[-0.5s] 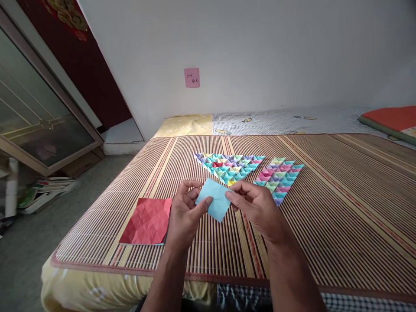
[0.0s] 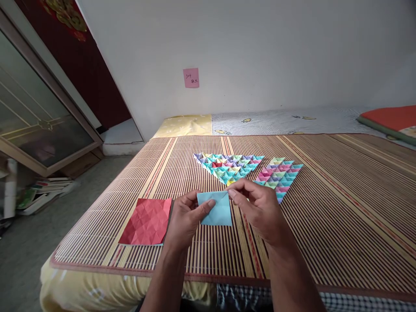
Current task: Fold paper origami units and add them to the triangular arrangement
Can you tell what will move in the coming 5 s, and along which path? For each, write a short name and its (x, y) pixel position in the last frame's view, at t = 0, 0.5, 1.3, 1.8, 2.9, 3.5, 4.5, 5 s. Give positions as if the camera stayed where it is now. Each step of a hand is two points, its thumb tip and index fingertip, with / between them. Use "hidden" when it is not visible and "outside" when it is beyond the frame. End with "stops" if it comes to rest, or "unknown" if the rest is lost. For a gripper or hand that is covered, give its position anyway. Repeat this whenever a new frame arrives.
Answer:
light blue origami paper: (215, 209) (216, 208) (214, 205) (215, 206) (219, 206) (222, 208) (223, 213) (223, 211)
left hand: (216, 201)/(211, 205) (207, 191)/(211, 206) (211, 195)/(210, 205) (214, 196)/(212, 206) (212, 197)/(210, 193) (209, 197)/(210, 204) (211, 196)/(208, 201) (218, 199)/(206, 186)
right hand: (231, 189)/(229, 197) (218, 200)/(222, 204) (222, 193)/(224, 185) (224, 193)/(224, 192) (224, 192)/(227, 199) (225, 193)/(228, 199) (223, 192)/(224, 182) (220, 193)/(224, 200)

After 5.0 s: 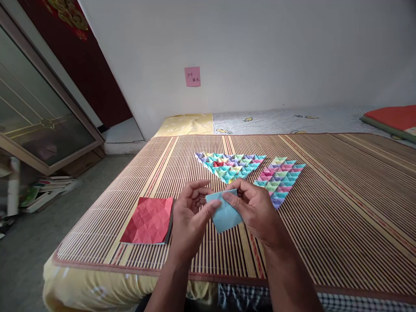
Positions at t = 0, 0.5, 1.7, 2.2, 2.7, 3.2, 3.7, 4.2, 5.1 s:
light blue origami paper: (225, 211) (223, 208) (229, 212) (220, 206) (221, 202) (215, 203) (216, 204) (217, 210) (215, 211)
left hand: (220, 198)/(208, 185) (225, 197)/(214, 212) (218, 201)/(220, 189) (215, 194)/(208, 202) (210, 194)/(209, 197) (204, 191)/(200, 193) (211, 195)/(207, 191) (209, 192)/(205, 205) (206, 190)/(200, 205)
right hand: (222, 193)/(226, 199) (221, 190)/(224, 198) (223, 185)/(223, 196) (225, 184)/(224, 196) (229, 182)/(227, 193) (223, 185)/(223, 199) (221, 187)/(221, 198) (212, 195)/(213, 199) (210, 199)/(216, 202)

